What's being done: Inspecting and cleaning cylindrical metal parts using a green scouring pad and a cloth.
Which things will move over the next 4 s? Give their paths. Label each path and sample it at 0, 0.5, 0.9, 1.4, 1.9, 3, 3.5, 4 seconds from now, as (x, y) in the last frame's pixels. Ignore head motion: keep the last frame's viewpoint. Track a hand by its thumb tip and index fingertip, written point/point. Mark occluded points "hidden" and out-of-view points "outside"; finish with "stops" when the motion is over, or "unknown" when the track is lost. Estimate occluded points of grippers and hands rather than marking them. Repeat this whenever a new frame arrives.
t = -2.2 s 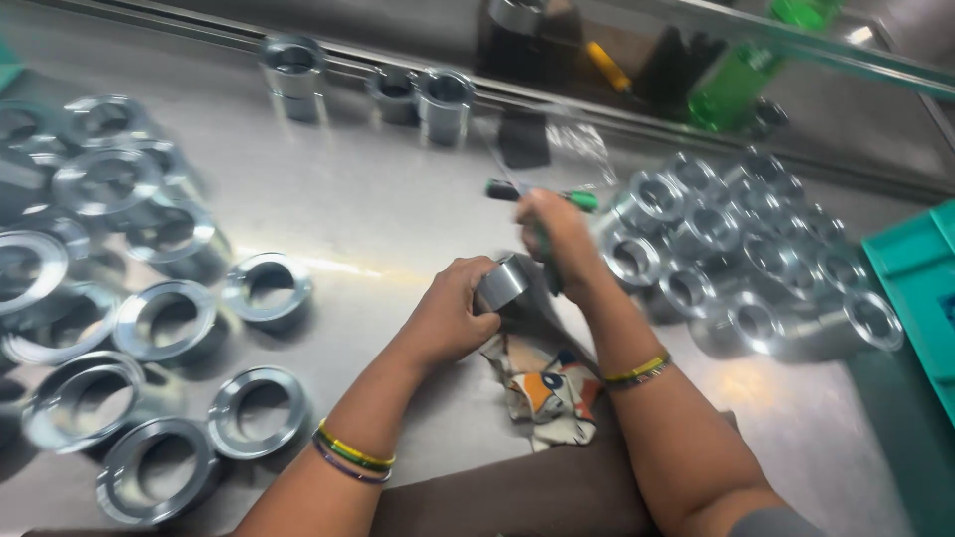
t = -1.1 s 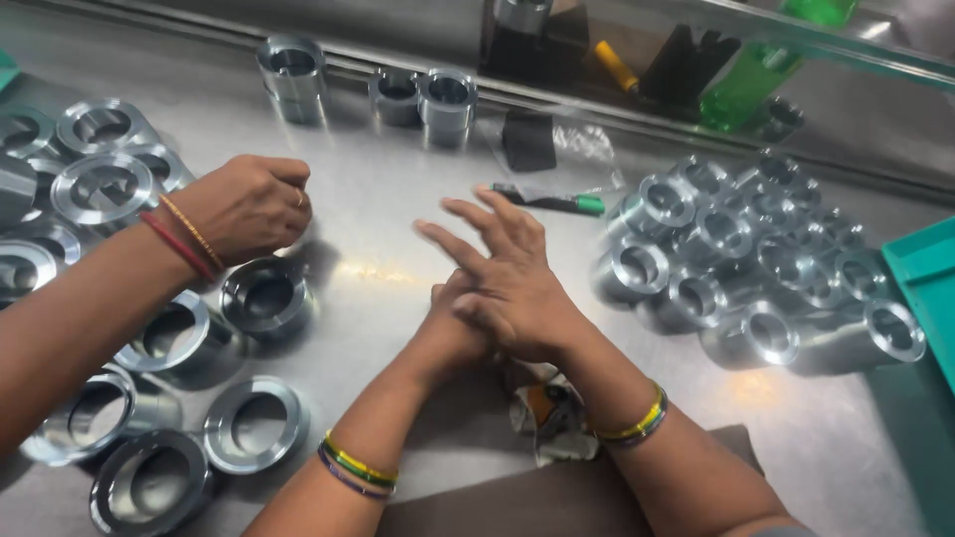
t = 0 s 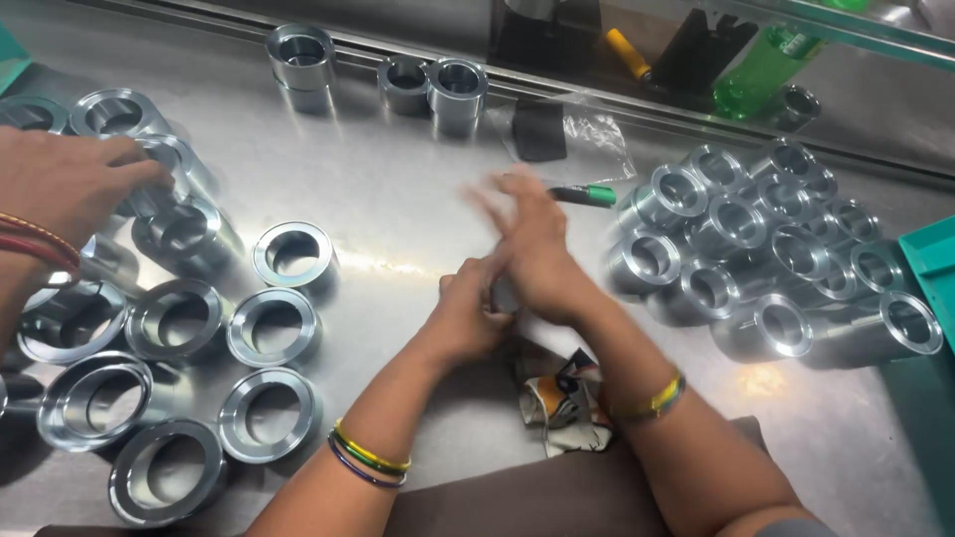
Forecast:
green scouring pad: hidden (532, 242) (497, 239) (467, 197) (467, 197) (575, 231) (532, 249) (524, 246)
cartoon-print cloth: (564, 404) (564, 404) (564, 404) (564, 404) (556, 400) (553, 384) stops
shiny steel ring: (501, 292) (503, 269) (464, 231) (479, 248) (432, 230) (477, 252) (524, 291) (516, 284)
left hand: (510, 310)/(522, 255) (499, 299)/(503, 251) (476, 263)/(475, 225) (483, 272)/(490, 234) (447, 255)/(447, 235) (479, 278)/(483, 251) (520, 313)/(525, 282) (516, 307)/(521, 284)
right hand: (487, 265)/(467, 188) (544, 198)/(522, 173) (510, 235)/(514, 222) (498, 221)/(479, 220) (509, 373)/(513, 338) (573, 192)/(562, 188) (524, 217)/(510, 222) (518, 216)/(509, 216)

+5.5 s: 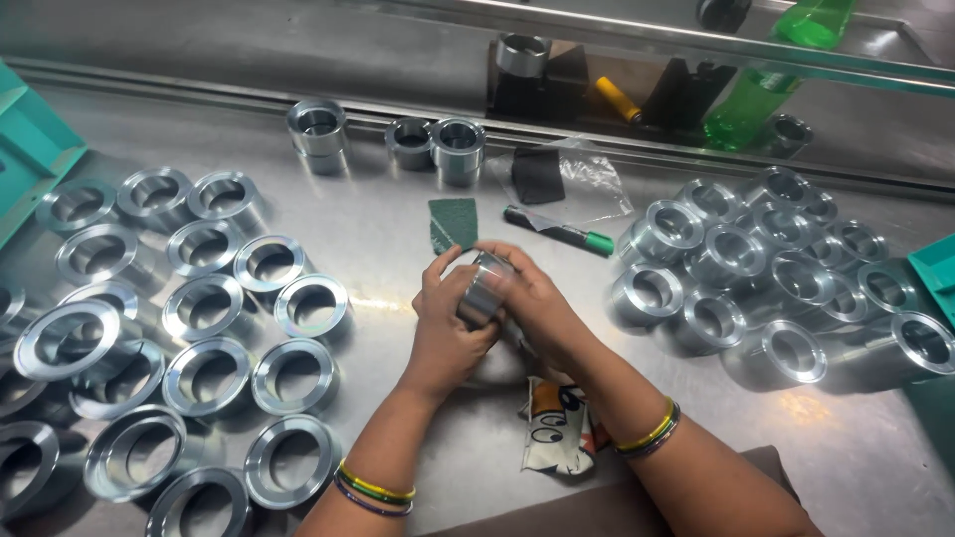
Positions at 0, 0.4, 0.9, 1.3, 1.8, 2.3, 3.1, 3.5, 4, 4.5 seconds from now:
shiny steel ring: (485, 289) (487, 276) (472, 271) (483, 302) (484, 312) (587, 303) (739, 307) stops
shiny steel ring: (312, 309) (312, 309) (312, 309) (312, 309) (312, 309) (312, 309) (420, 285) (475, 277) (480, 275) (485, 275)
left hand: (499, 322)/(492, 277) (492, 317)/(483, 261) (445, 265)/(460, 266) (437, 265)/(464, 288) (456, 264)/(473, 293) (455, 282)/(419, 265) (462, 297)/(440, 300) (481, 311)/(479, 270) stops
right hand: (487, 282)/(477, 256) (508, 264)/(484, 263) (516, 260)/(494, 279) (529, 275)/(510, 300) (531, 287)/(507, 310) (589, 335)/(603, 315) (494, 283)/(493, 268) (512, 254)/(459, 297) (506, 268)/(481, 264) (506, 267)/(481, 256)

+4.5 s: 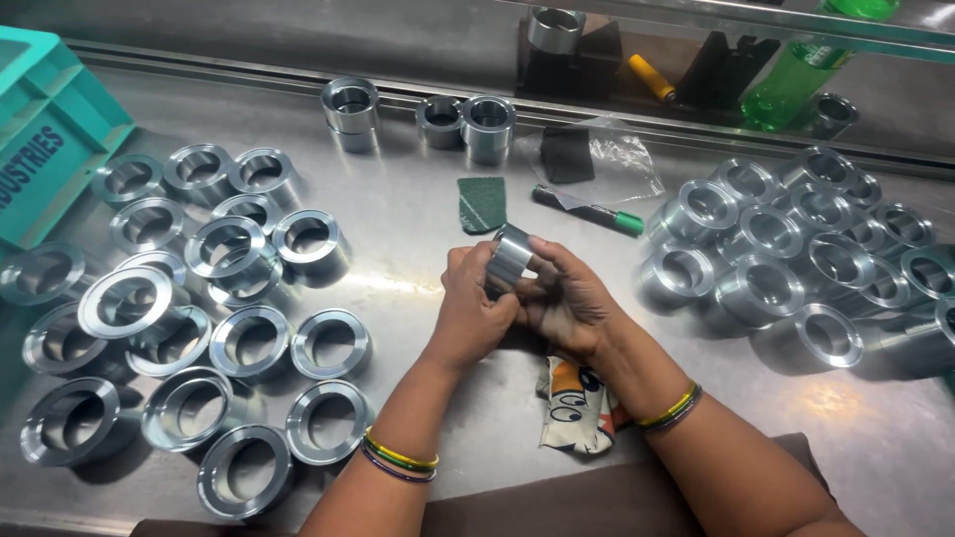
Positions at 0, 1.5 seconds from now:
right hand: (530, 247)/(505, 236) (551, 224)/(509, 243)

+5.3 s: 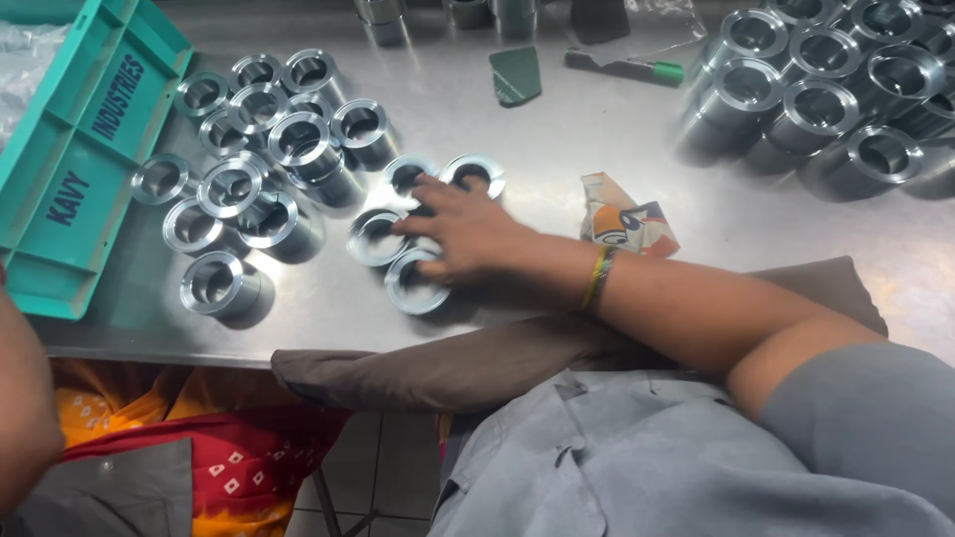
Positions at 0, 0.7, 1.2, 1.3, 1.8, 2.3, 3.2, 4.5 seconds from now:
shiny steel ring: (507, 195) (507, 195) (507, 195) (507, 195) (509, 202) (582, 127) (573, 154) (585, 146)
shiny steel ring: (472, 180) (513, 138) stops
shiny steel ring: (410, 180) (451, 139) stops
thin-rimmed steel ring: (379, 237) (411, 191) stops
shiny steel ring: (419, 280) (441, 239) stops
right hand: (423, 274)/(395, 232) (577, 181)/(576, 167) (576, 185)/(575, 177) (578, 185)/(577, 179) (589, 194)/(594, 212) (623, 93)/(567, 141) (567, 194)/(578, 109) (598, 132)/(572, 127)

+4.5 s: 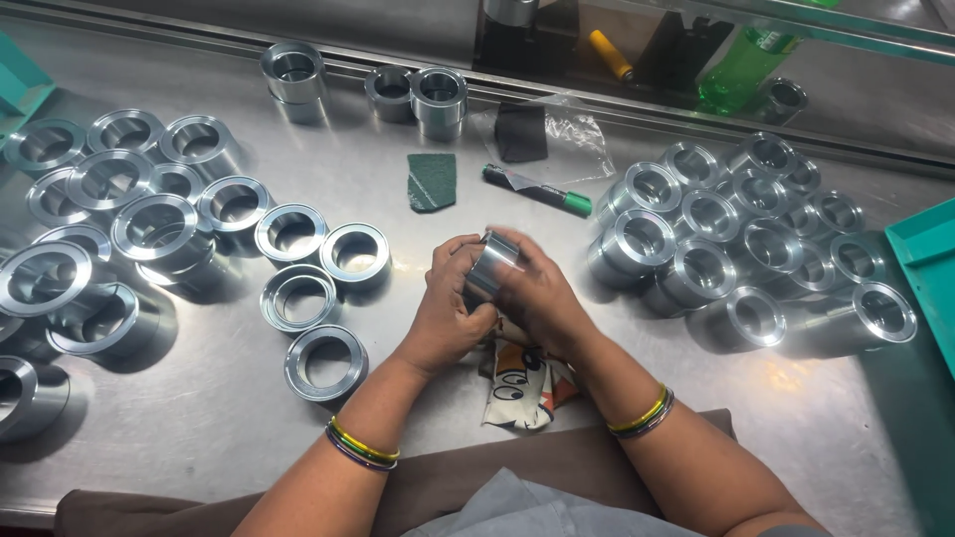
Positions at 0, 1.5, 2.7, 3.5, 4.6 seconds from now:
shiny steel ring: (494, 265) (521, 239) (780, 286) (745, 285) (745, 285)
shiny steel ring: (355, 255) (337, 250) (395, 255) (442, 246) (451, 242)
left hand: (489, 314)/(492, 251) (432, 249)/(396, 219) (446, 281)/(408, 271) (449, 280)/(442, 244) (458, 281)/(444, 227)
right hand: (506, 261)/(484, 241) (557, 221)/(542, 241) (742, 323)/(771, 302) (471, 217)/(434, 240) (471, 228)/(446, 220)

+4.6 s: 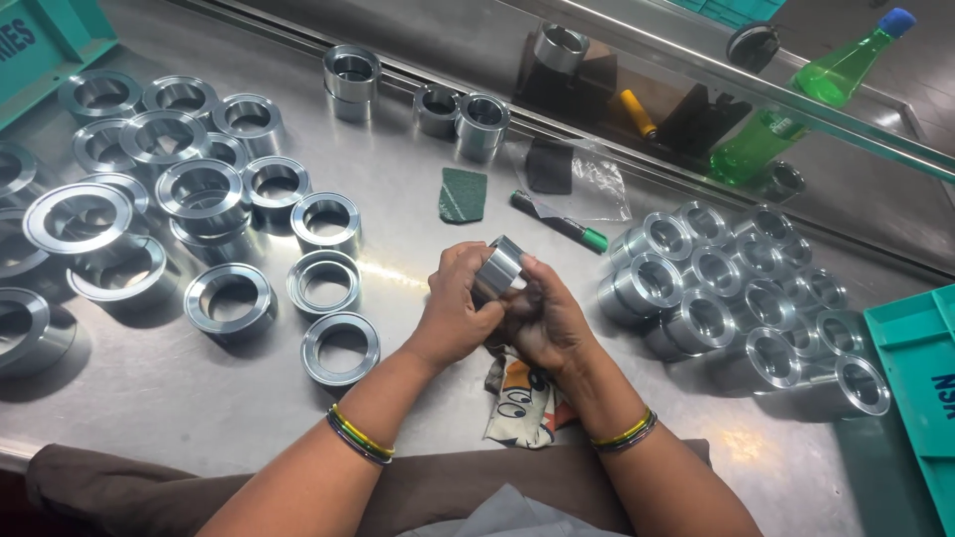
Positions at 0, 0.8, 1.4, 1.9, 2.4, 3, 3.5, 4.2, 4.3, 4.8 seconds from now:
green scouring pad: (463, 195) (463, 195) (463, 195) (463, 195) (463, 195) (463, 195) (463, 195) (547, 232) (565, 242) (538, 294)
shiny steel ring: (500, 267) (479, 283) (635, 356) (608, 357) (608, 357) (608, 357) (608, 357) (608, 357) (608, 357) hidden
thin-rimmed steel ring: (324, 283) (324, 283) (324, 283) (463, 251) (503, 267) (501, 272) (467, 257) (476, 261) (490, 281) (503, 307)
left hand: (497, 305)/(493, 252) (436, 238)/(463, 268) (467, 285)/(439, 254) (472, 258)/(461, 254) (501, 302)/(499, 266) (494, 309)/(506, 259) (492, 288)/(494, 265) (477, 292)/(471, 248) (486, 310)/(492, 269) (513, 332)/(509, 288)
right hand: (529, 257)/(496, 246) (521, 266)/(496, 280) (635, 364)/(637, 348) (516, 273)/(500, 272) (531, 266)/(506, 270) (537, 273)/(502, 268) (505, 220)/(498, 243) (546, 215)/(528, 204) (540, 211)/(518, 211) (482, 228)/(463, 213)

